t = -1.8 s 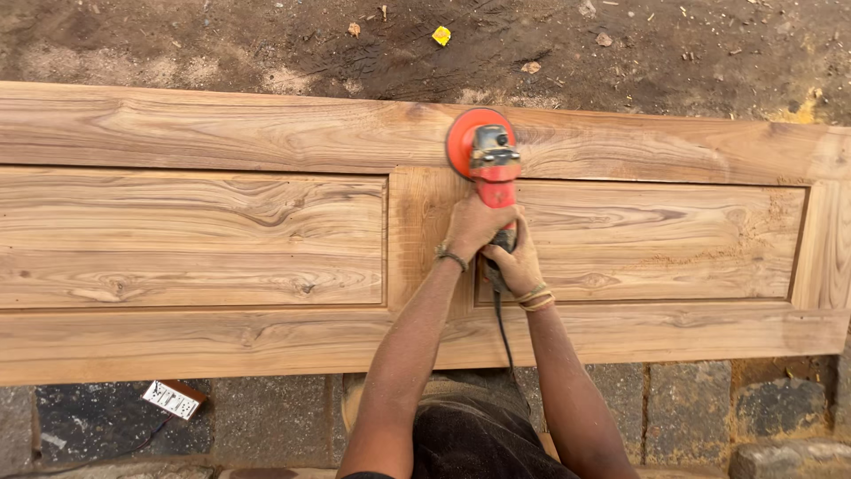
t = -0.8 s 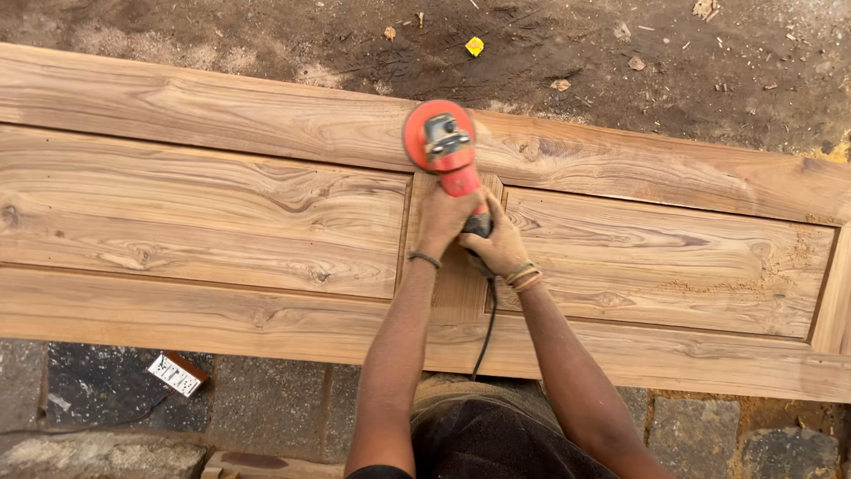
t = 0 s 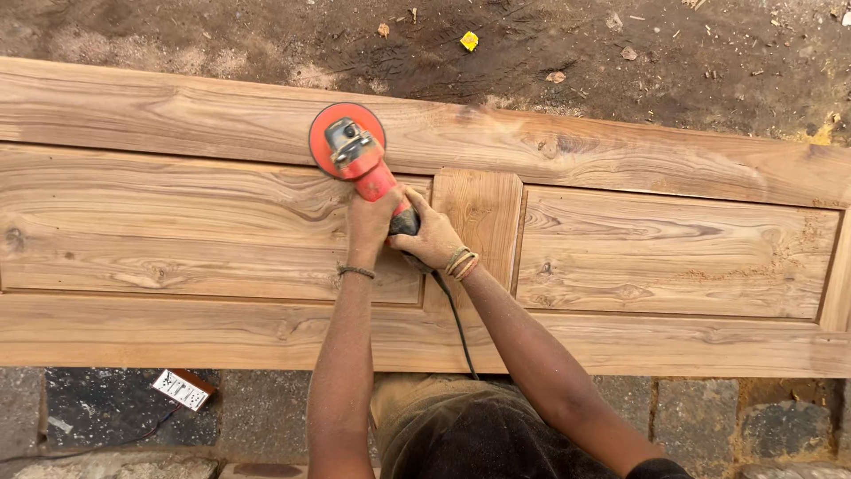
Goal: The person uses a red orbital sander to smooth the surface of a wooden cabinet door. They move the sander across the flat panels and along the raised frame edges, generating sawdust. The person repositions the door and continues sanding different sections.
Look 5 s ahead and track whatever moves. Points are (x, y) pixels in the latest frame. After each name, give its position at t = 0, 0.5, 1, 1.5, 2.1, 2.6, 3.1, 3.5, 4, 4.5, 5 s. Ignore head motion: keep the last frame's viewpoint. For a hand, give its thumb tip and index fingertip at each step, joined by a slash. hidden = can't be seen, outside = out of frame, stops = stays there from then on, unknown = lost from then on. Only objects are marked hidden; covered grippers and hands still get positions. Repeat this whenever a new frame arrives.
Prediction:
red electric disc sander: (367, 170) (446, 163) (525, 172) (621, 184) (740, 221) (664, 182) (476, 160) (347, 157) (474, 150) (549, 156) (612, 163)
left hand: (400, 188)/(390, 188) (477, 183)/(460, 183) (558, 200)/(532, 196) (650, 218)/(623, 215) (752, 255)/(714, 244) (680, 221)/(647, 213) (503, 191)/(479, 183) (380, 175)/(369, 179) (508, 173)/(494, 177) (585, 186)/(555, 180) (644, 194)/(614, 191)
right hand: (390, 241)/(404, 183) (460, 235)/(480, 182) (530, 244)/(554, 198) (617, 256)/(631, 220) (716, 273)/(723, 258) (646, 246)/(653, 228) (475, 233)/(485, 202) (367, 230)/(386, 177) (486, 220)/(507, 176) (555, 229)/(571, 189) (609, 232)/(626, 195)

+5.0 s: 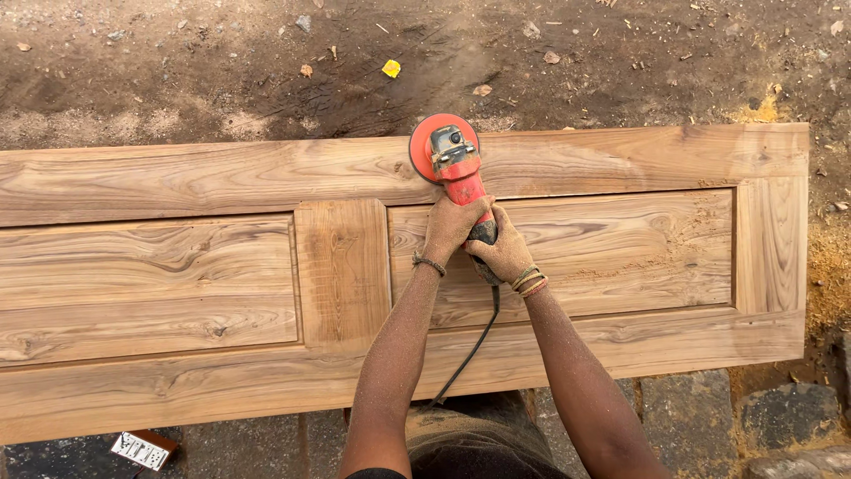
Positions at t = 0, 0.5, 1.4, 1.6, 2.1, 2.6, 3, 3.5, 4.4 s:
red electric disc sander: (460, 174) (519, 175) (700, 195) (672, 199) (455, 200) (311, 230) (460, 216) (637, 209) (770, 213)
left hand: (491, 202)/(475, 201) (553, 201)/(525, 196) (723, 234)/(684, 226) (690, 237)/(653, 226) (480, 235)/(470, 235) (346, 237)/(340, 236) (497, 234)/(486, 236) (680, 234)/(653, 235) (789, 251)/(743, 240)
right hand: (466, 244)/(486, 204) (524, 242)/(541, 206) (682, 256)/(688, 236) (653, 259)/(660, 242) (457, 270)/(467, 239) (340, 295)/(355, 244) (487, 284)/(495, 235) (653, 276)/(659, 239) (758, 271)/(761, 256)

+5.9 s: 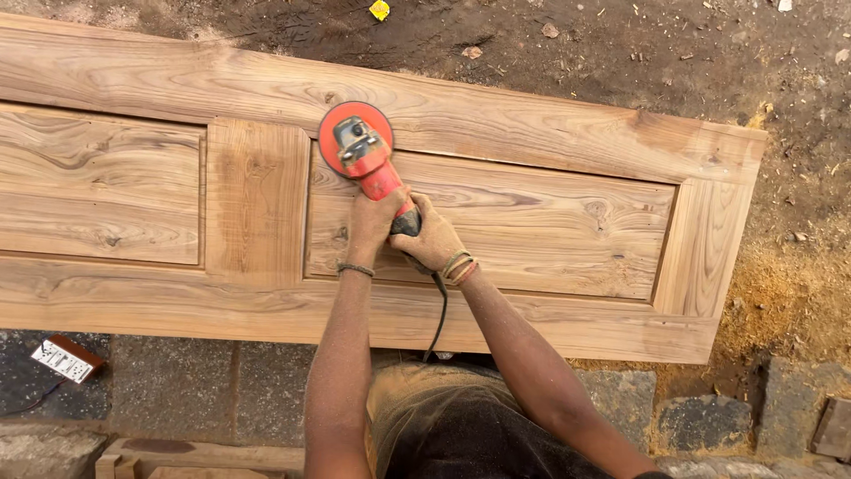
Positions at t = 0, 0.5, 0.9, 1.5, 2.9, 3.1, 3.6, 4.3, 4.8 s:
red electric disc sander: (372, 168) (509, 185) (560, 193) (651, 206) (601, 206) (523, 192) (433, 187) (710, 220) (746, 231)
left hand: (404, 188)/(398, 192) (542, 213)/(524, 213) (594, 224)/(568, 219) (683, 239)/(656, 230) (627, 236)/(599, 224) (552, 218)/(527, 212) (463, 203)/(451, 200) (736, 254)/(701, 241) (765, 269)/(733, 256)
right hand: (396, 238)/(412, 193) (517, 257)/(535, 217) (560, 264)/(580, 226) (642, 274)/(660, 241) (592, 273)/(604, 254) (523, 261)/(539, 232) (458, 256)/(469, 216) (686, 282)/(702, 265) (717, 287)/(726, 274)

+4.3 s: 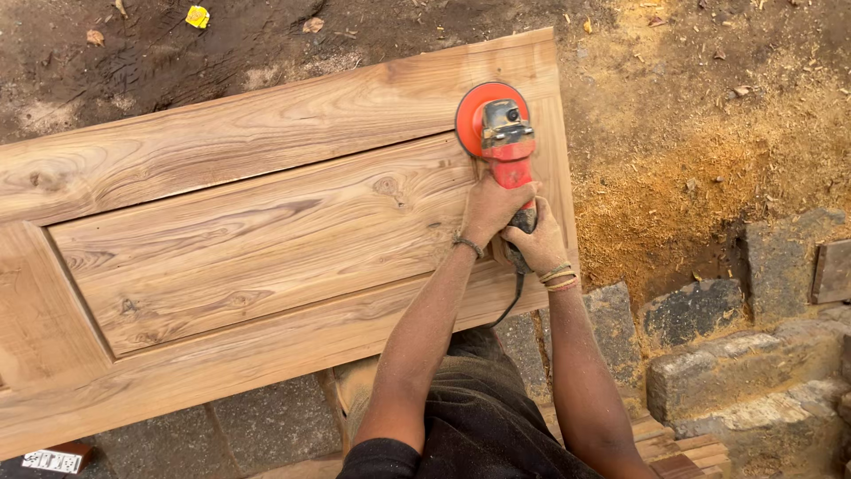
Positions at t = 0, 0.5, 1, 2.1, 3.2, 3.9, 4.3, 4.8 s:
red electric disc sander: (508, 154) (554, 151) (372, 177) (307, 135) (220, 154) (384, 122) (441, 109) (528, 91)
left hand: (536, 186)/(512, 179) (578, 189)/(557, 180) (401, 206)/(382, 203) (343, 149)/(334, 156) (259, 161)/(250, 161) (422, 138)/(407, 143) (479, 127)/(464, 129) (564, 116)/(539, 118)
right hand: (504, 230)/(522, 204) (539, 224)/(552, 204) (386, 253)/(405, 214) (345, 206)/(358, 165) (270, 220)/(280, 177) (414, 195)/(431, 159) (464, 183)/(481, 142) (535, 169)/(552, 139)

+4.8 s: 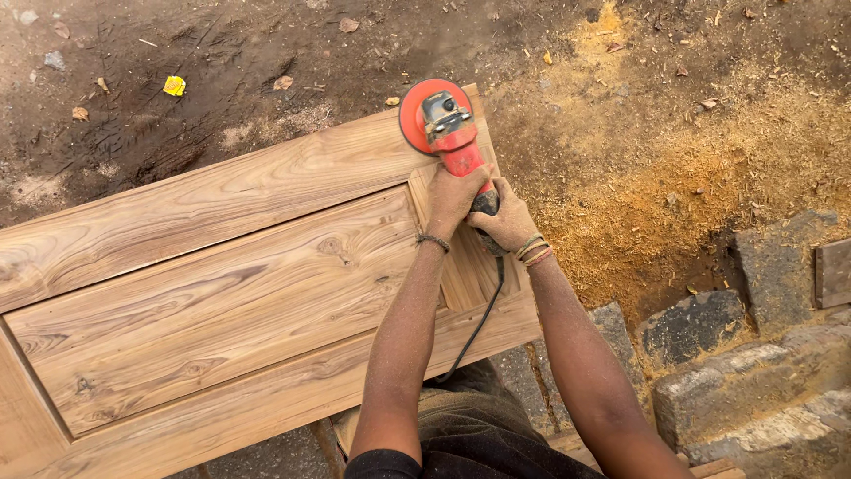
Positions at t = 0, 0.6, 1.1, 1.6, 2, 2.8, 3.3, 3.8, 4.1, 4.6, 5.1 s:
red electric disc sander: (455, 144) (445, 155) (289, 205) (428, 158) (504, 154) (473, 144) (490, 145) (378, 186) (280, 233) (369, 196) (446, 171)
left hand: (490, 167)/(471, 167) (474, 182)/(460, 178) (329, 215)/(323, 218) (460, 181)/(441, 179) (533, 183)/(510, 180) (506, 169)/(476, 166) (518, 177)/(498, 174) (409, 208)/(395, 206) (319, 240)/(310, 237) (405, 211)/(389, 207) (483, 195)/(456, 194)
right hand: (471, 217)/(488, 185) (455, 230)/(469, 206) (329, 271)/(343, 228) (448, 231)/(465, 194) (506, 227)/(519, 202) (484, 218)/(498, 192) (490, 218)/(505, 200) (400, 258)/(417, 226) (323, 296)/(337, 242) (402, 261)/(414, 216) (466, 241)/(481, 206)

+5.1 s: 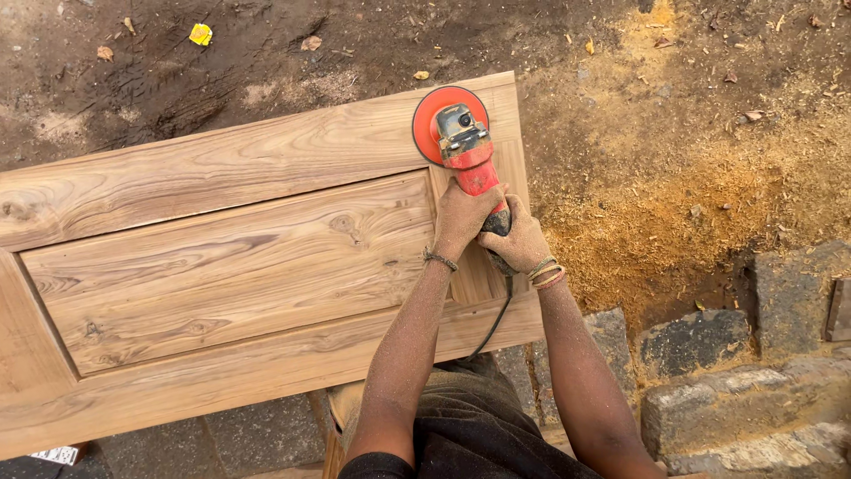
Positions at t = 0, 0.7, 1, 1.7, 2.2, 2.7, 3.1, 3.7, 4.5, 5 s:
red electric disc sander: (469, 160) (540, 146) (513, 146) (526, 216) (459, 171) (343, 204) (530, 181) (392, 215) (525, 239) (519, 314)
left hand: (504, 189)/(476, 185) (571, 182)/(530, 170) (545, 176)/(513, 170) (551, 252)/(512, 238) (484, 205)/(471, 197) (378, 220)/(372, 216) (547, 220)/(529, 212) (419, 244)/(400, 229) (540, 280)/(512, 253) (520, 358)/(507, 322)
right hand: (480, 234)/(500, 200) (530, 223)/(550, 198) (508, 221)/(531, 195) (516, 288)/(538, 260) (458, 247)/(478, 225) (373, 274)/(391, 229) (507, 254)/(525, 236) (402, 288)/(428, 249) (496, 304)/(519, 286) (476, 367)/(504, 347)

